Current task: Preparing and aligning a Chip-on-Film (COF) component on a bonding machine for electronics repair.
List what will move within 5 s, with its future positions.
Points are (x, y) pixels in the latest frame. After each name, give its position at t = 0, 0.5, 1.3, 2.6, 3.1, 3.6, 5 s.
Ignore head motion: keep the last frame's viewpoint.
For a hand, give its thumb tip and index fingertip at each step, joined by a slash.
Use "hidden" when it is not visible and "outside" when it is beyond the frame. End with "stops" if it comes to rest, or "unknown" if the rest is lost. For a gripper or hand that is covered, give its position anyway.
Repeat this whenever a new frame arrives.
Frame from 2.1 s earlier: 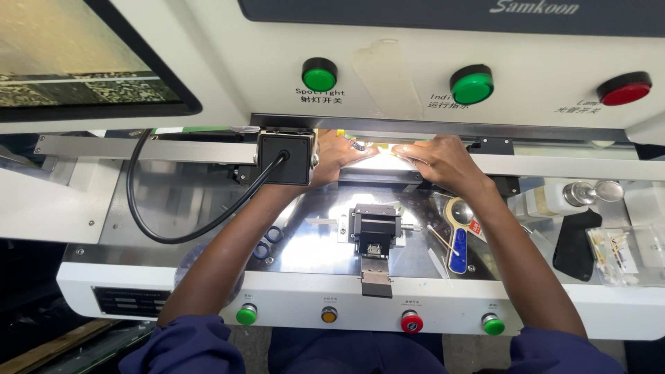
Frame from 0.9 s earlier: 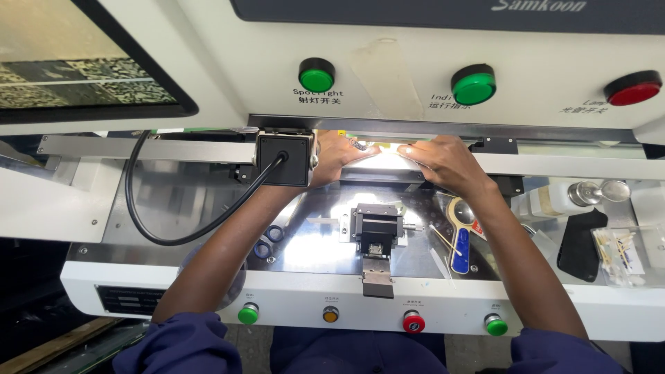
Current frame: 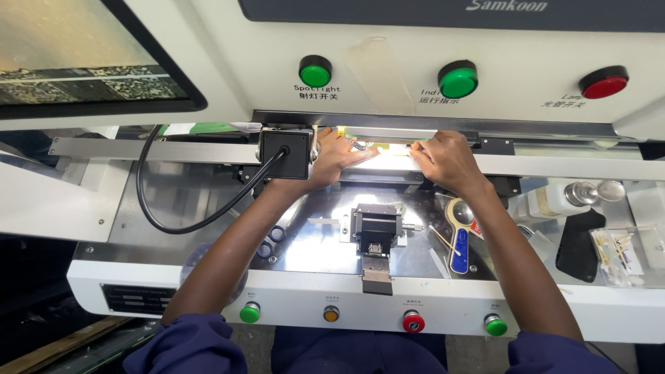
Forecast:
left hand: (354, 156)/(375, 155) (327, 165)/(355, 161) (330, 317)/(330, 315) (327, 316)/(326, 324) (326, 326)/(326, 327) (314, 317)/(309, 322) (330, 313)/(322, 326)
right hand: (414, 148)/(419, 149) (420, 137)/(430, 147) (425, 139)/(436, 147) (436, 119)/(441, 139) (439, 121)/(442, 132) unknown

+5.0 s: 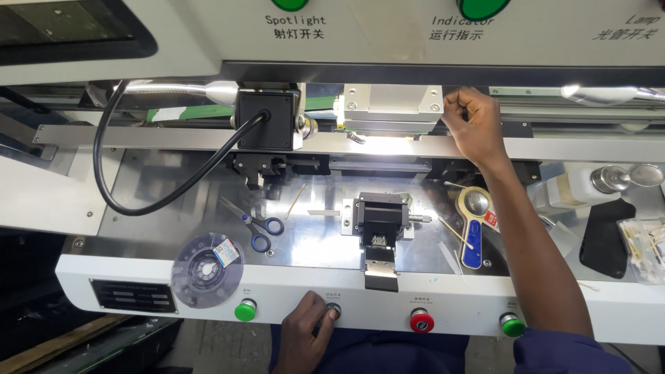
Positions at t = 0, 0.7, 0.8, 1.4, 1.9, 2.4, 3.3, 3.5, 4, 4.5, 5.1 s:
left hand: (332, 310)/(323, 324) (337, 312)/(336, 313) (336, 312)/(336, 311) (338, 311)/(335, 309) (337, 311)/(338, 308) (327, 304)/(331, 312) (330, 318)/(330, 313) (330, 319)/(331, 318) stops

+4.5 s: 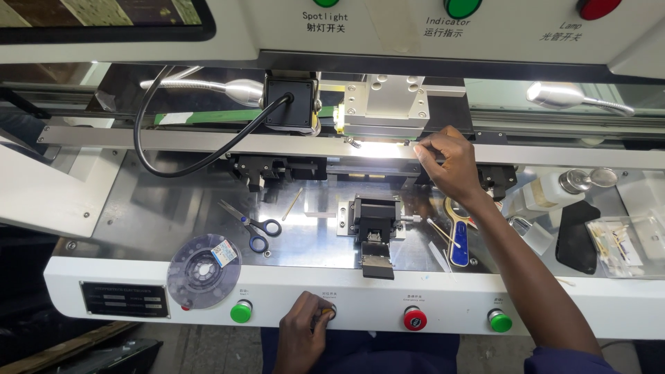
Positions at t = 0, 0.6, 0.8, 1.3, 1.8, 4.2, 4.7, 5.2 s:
right hand: (418, 148)/(417, 154) (417, 150)/(417, 157) (414, 149)/(409, 151) (402, 149)/(395, 144) (402, 146)/(393, 144) (385, 236)/(373, 198) (447, 293)/(442, 273) (437, 270)/(429, 257)

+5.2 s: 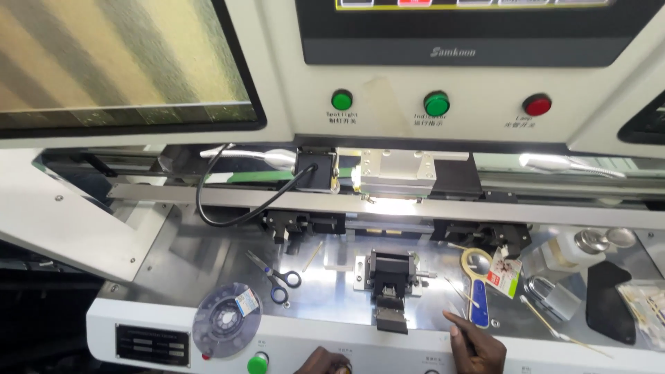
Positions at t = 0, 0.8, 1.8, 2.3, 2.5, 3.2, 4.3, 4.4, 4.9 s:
right hand: (455, 330)/(447, 315) (452, 330)/(443, 317) (453, 329)/(445, 317) (454, 330)/(446, 317) (452, 330)/(444, 318) (473, 306)/(479, 305) (473, 317)/(473, 318) (479, 318)/(479, 319) (512, 343)/(510, 348)

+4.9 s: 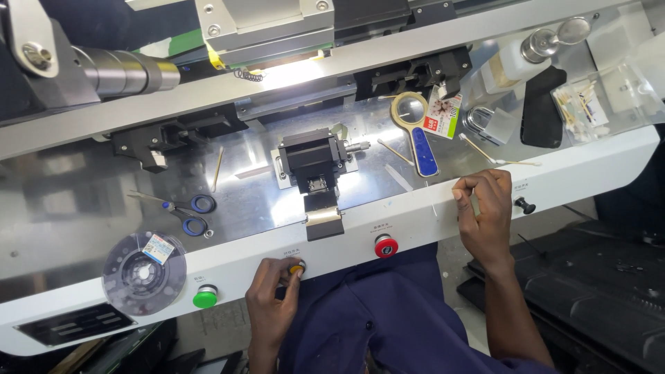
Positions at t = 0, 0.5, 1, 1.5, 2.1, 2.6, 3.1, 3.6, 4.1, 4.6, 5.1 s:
right hand: (456, 188)/(454, 192) (436, 215)/(437, 203) (449, 190)/(450, 189) (448, 184)/(446, 181) (443, 177)/(442, 173) (438, 178)/(437, 172) (441, 192)/(441, 187) (434, 187)/(431, 184) (437, 189)/(432, 177) (447, 201)/(433, 186) (446, 202)/(439, 190)

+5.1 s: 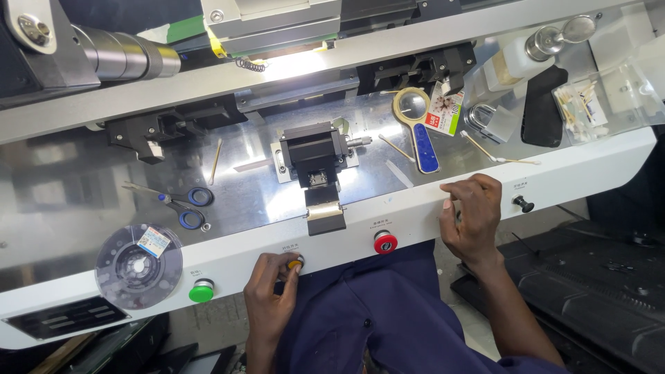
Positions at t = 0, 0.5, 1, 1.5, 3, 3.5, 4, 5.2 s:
right hand: (446, 199)/(439, 188) (429, 198)/(421, 192) (421, 185)/(414, 182) stops

